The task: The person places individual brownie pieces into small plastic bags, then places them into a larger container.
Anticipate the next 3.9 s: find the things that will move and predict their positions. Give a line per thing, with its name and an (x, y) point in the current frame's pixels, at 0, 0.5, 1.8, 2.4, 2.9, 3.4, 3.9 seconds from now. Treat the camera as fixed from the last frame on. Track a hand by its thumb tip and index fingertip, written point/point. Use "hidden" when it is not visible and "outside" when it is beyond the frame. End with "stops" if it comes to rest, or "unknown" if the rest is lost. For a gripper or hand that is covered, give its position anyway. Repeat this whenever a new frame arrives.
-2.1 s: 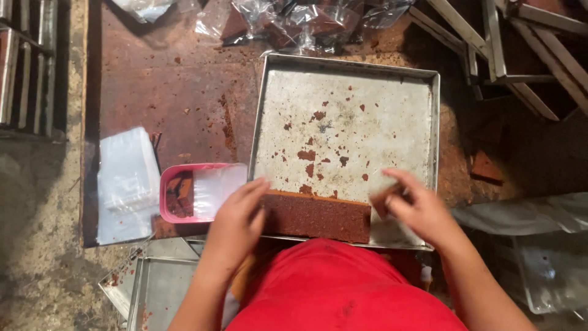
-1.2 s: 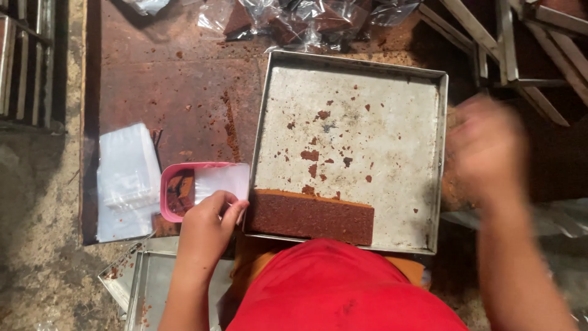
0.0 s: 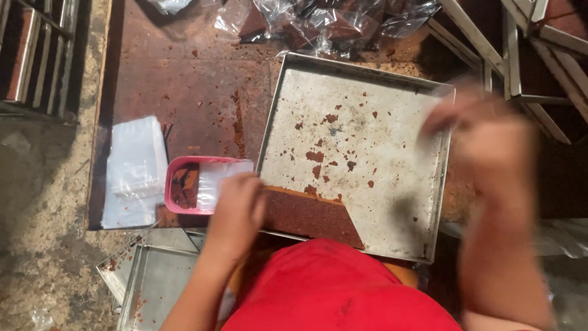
triangular brownie piece: hidden hidden (333, 214) (341, 179) (299, 180) (329, 166) hidden
small clear plastic bag: hidden hidden (230, 180) (234, 182) (270, 144) (332, 171) hidden
left hand: (263, 197)/(264, 185) (233, 191)/(234, 185) (240, 205)/(237, 207) (245, 194)/(255, 174) (289, 193)/(303, 160) (324, 227)/(340, 209) (240, 196)/(237, 189)
right hand: (394, 160)/(391, 150) (354, 224)/(369, 182) unknown

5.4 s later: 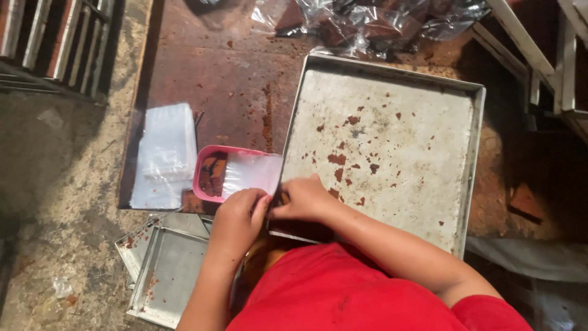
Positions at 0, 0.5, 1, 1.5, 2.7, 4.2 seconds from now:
triangular brownie piece: hidden (314, 157) (330, 152) (340, 156) hidden hidden
small clear plastic bag: (254, 175) (252, 170) (423, 99) hidden hidden hidden
left hand: (269, 197)/(266, 197) (271, 188)/(280, 164) (274, 200)/(285, 184) (259, 195)/(264, 184) (264, 188)/(269, 180) (266, 209)/(270, 200)
right hand: (268, 214)/(283, 201) (330, 162)/(323, 148) (433, 119)/(450, 89) (336, 176)/(337, 151) (330, 204)/(337, 183) (500, 132)/(540, 114)

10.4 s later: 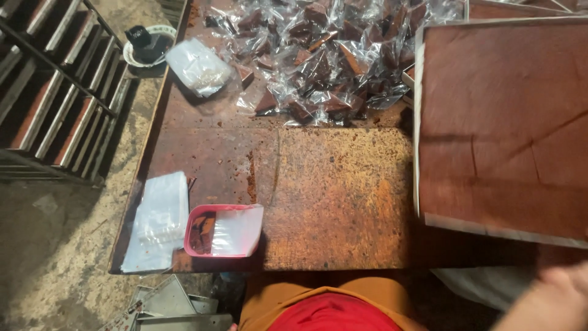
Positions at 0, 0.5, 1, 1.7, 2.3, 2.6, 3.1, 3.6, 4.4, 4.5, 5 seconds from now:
metal tray full of cut brownies: (510, 129) (436, 211) (340, 218) stops
triangular brownie piece: hidden hidden hidden hidden (384, 142) (384, 142) (387, 143) (335, 199) (334, 177) hidden hidden
small clear plastic bag: hidden hidden hidden hidden hidden hidden (236, 225) (235, 223) (331, 202) hidden hidden
triangular brownie piece: hidden hidden hidden hidden hidden hidden hidden hidden hidden (331, 207) (290, 212)
right hand: (582, 214)/outside (543, 194)/(546, 201) (407, 196)/(404, 176) (373, 271)/(373, 248) (384, 161)/(394, 144) (393, 140)/(393, 145) (386, 149)/(399, 139) (358, 209)/(344, 190) (339, 200)/(331, 181) (354, 181)/(349, 158) (294, 226)/(291, 213)

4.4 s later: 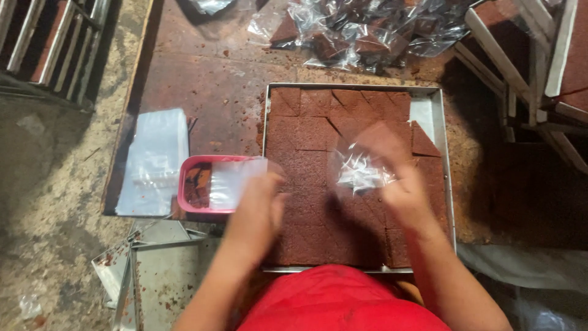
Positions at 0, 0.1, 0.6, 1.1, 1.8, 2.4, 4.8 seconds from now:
triangular brownie piece: hidden (358, 175) (312, 177) (385, 153) hidden hidden hidden
small clear plastic bag: hidden (239, 179) (245, 176) (369, 158) hidden hidden hidden
triangular brownie piece: hidden hidden (393, 170) (373, 175) (348, 181) hidden hidden
left hand: (282, 194)/(283, 179) (256, 203)/(262, 189) (259, 190)/(276, 170) (273, 197)/(286, 182) (276, 199)/(291, 169) (293, 212)/(301, 175) unknown
right hand: (371, 169)/(364, 146) (390, 148)/(390, 119) (313, 193)/(313, 179) (376, 163)/(373, 150) (363, 186)/(357, 172) (362, 201)/(357, 201) (422, 168)/(420, 147)

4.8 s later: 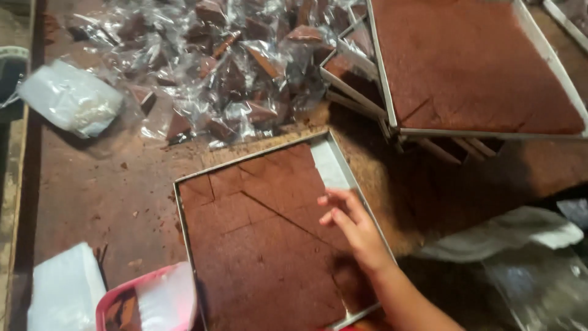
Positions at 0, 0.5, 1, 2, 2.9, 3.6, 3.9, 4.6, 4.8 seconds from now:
triangular brownie piece: hidden hidden hidden (306, 208) (306, 208) (306, 208) (326, 201) (264, 258) hidden
small clear plastic bag: hidden hidden hidden hidden hidden (170, 294) (170, 296) (252, 271) (272, 153)
right hand: (337, 218)/(330, 198) (325, 193)/(327, 180) (290, 170)/(306, 159) (267, 299)/(234, 281) (263, 287)/(242, 285) (324, 213)/(304, 181) (339, 209)/(321, 193) (264, 283)/(251, 262) (298, 228)/(297, 199)

